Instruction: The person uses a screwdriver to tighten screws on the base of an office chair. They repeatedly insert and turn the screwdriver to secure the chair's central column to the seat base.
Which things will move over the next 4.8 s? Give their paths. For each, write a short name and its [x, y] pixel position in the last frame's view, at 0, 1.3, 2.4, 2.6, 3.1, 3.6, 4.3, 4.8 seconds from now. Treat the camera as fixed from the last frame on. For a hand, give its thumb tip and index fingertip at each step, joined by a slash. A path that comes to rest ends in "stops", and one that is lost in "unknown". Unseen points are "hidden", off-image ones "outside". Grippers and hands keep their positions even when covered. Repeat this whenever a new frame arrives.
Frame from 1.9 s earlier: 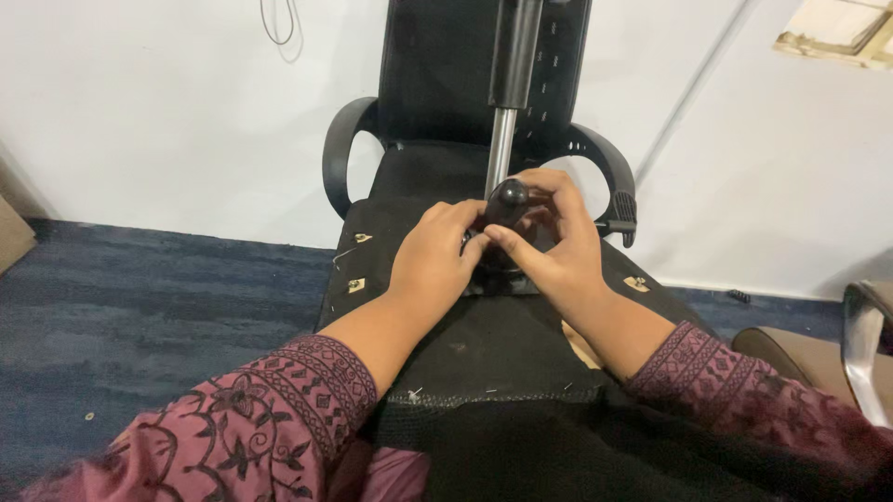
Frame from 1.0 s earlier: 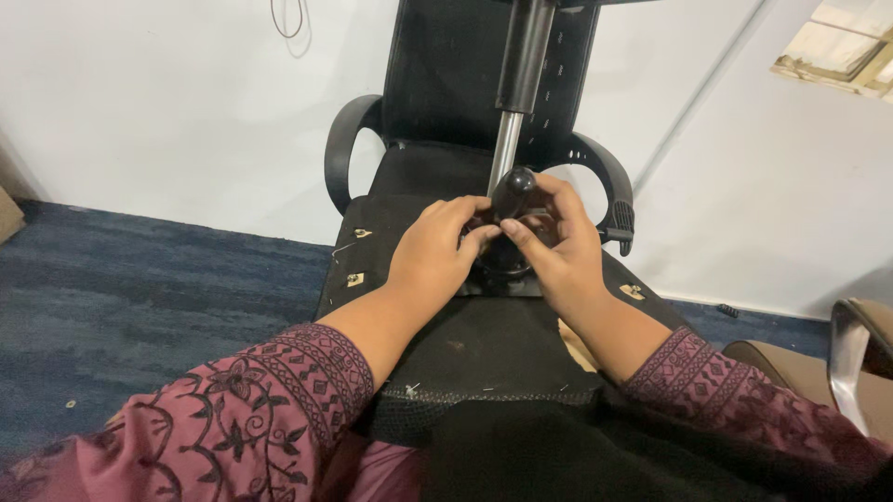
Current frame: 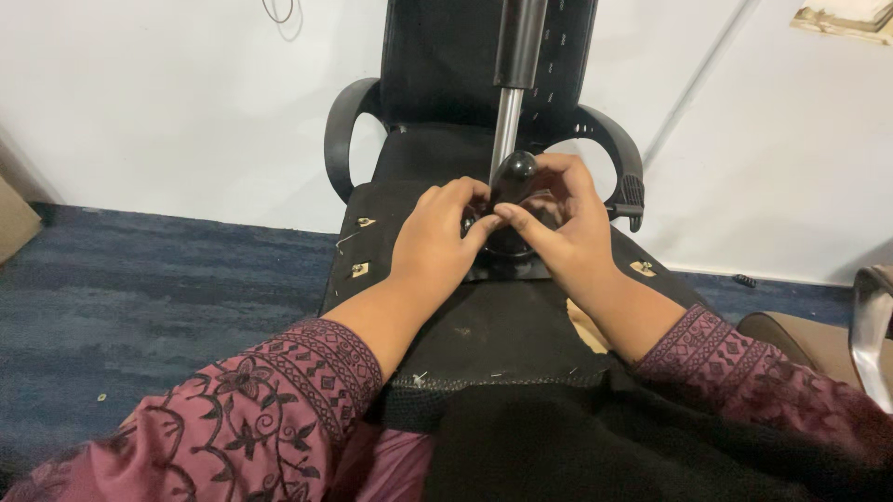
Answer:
right hand: [507, 212]/[525, 169] [503, 214]/[532, 161] [505, 213]/[518, 159] [501, 214]/[511, 147] [510, 205]/[524, 156] [512, 204]/[528, 155] [511, 205]/[521, 149] [512, 208]/[520, 157]

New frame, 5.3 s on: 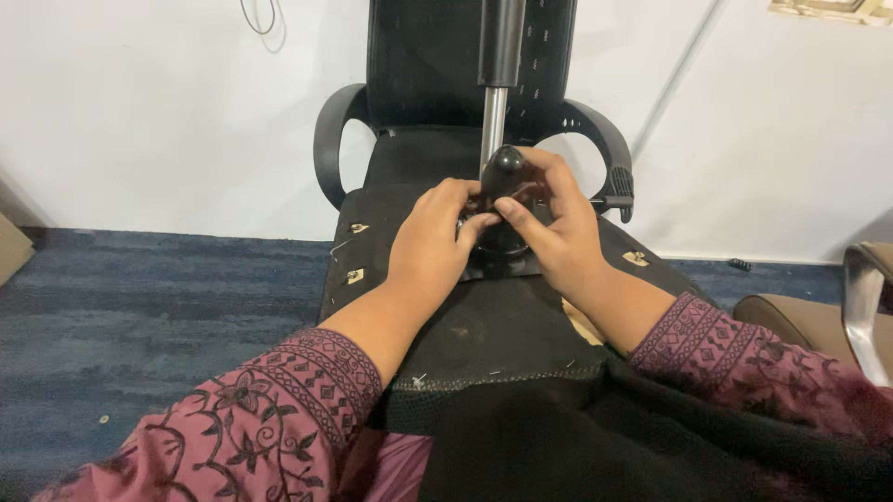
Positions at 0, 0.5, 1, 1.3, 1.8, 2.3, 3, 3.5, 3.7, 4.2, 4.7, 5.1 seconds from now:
right hand: [502, 204]/[509, 158] [487, 219]/[491, 157] [494, 207]/[505, 163] [486, 219]/[500, 169] [488, 214]/[508, 162] [488, 211]/[512, 168] [485, 208]/[504, 162] [492, 211]/[500, 168] [486, 224]/[503, 182] [488, 222]/[505, 173] [503, 212]/[509, 165] [501, 211]/[510, 173]

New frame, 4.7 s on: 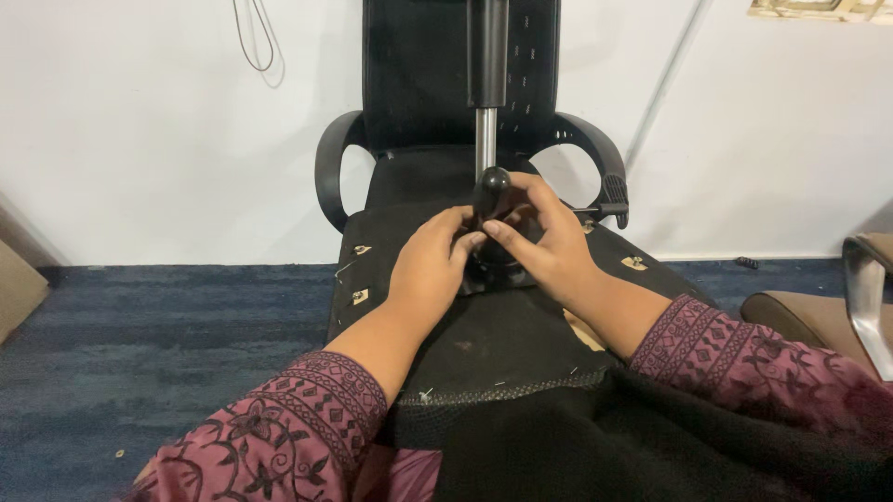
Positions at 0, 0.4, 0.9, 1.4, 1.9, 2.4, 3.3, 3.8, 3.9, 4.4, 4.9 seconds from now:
right hand: [492, 228]/[496, 182] [490, 227]/[497, 190] [493, 223]/[499, 190] [486, 232]/[494, 200] [488, 228]/[500, 192] [487, 228]/[498, 190] [483, 232]/[497, 194] [486, 233]/[497, 194] [487, 230]/[497, 190] [486, 229]/[495, 193] [484, 232]/[490, 206]

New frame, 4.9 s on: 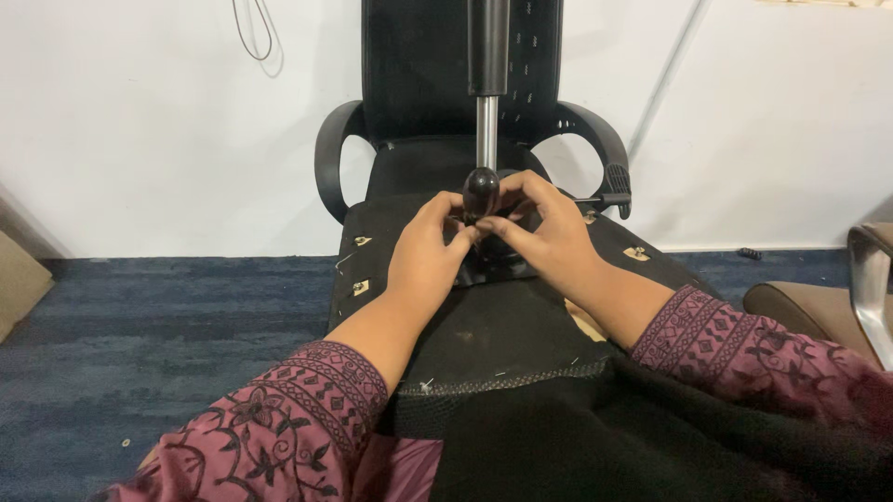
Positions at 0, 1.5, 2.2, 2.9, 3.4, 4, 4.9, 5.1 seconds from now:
black-handled screwdriver: [480, 198] [492, 185] [490, 187] [492, 183] [492, 192] [494, 190] [482, 186] [484, 197]
right hand: [486, 223]/[491, 197] [490, 215]/[494, 184] [489, 213]/[489, 178] [482, 218]/[497, 180] [481, 222]/[498, 176] [482, 213]/[492, 170] [489, 209]/[487, 174] [480, 222]/[490, 179]

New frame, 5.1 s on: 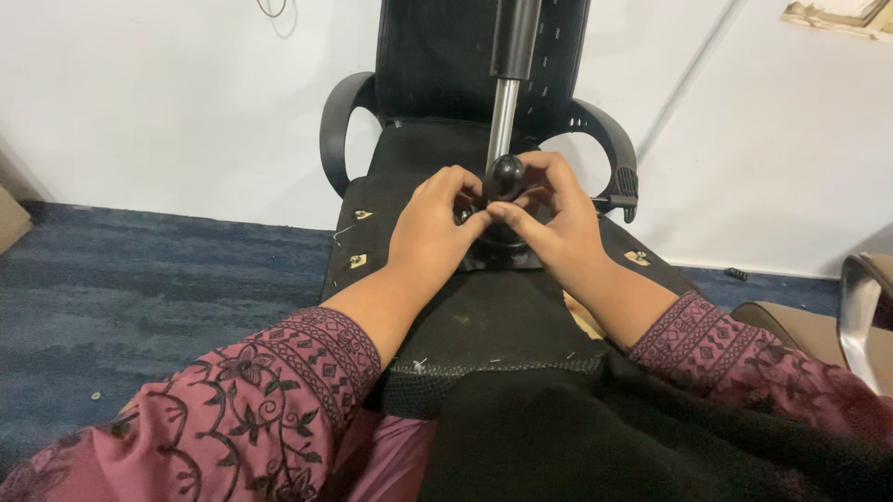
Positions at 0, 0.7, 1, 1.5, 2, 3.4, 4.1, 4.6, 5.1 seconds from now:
black-handled screwdriver: [502, 184] [515, 181] [517, 175] [519, 182] [513, 187] [516, 186] [515, 173] [515, 177] [522, 172]
right hand: [497, 209]/[511, 166] [503, 206]/[518, 166] [510, 199]/[522, 151] [508, 210]/[526, 170] [504, 213]/[525, 167] [501, 217]/[515, 180] [505, 207]/[517, 171] [505, 212]/[512, 190] [504, 213]/[517, 182]

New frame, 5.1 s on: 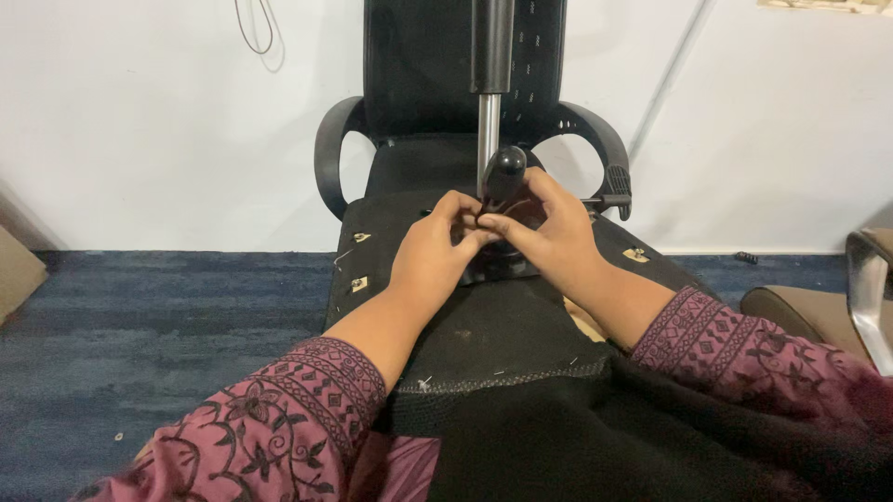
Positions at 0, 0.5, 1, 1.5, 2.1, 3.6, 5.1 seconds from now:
black-handled screwdriver: [502, 180] [499, 170] [499, 170] [507, 162] [509, 145] [508, 169] [574, 146]
left hand: [489, 230]/[475, 213] [488, 227]/[474, 209] [484, 215]/[484, 208] [494, 216]/[485, 210] [508, 194]/[499, 197] [507, 205]/[503, 194] [566, 183]/[565, 146]
right hand: [488, 222]/[498, 190] [492, 211]/[503, 166] [493, 210]/[503, 159] [498, 201]/[510, 154] [510, 171]/[515, 144] [545, 246]/[545, 244] [590, 165]/[561, 131]

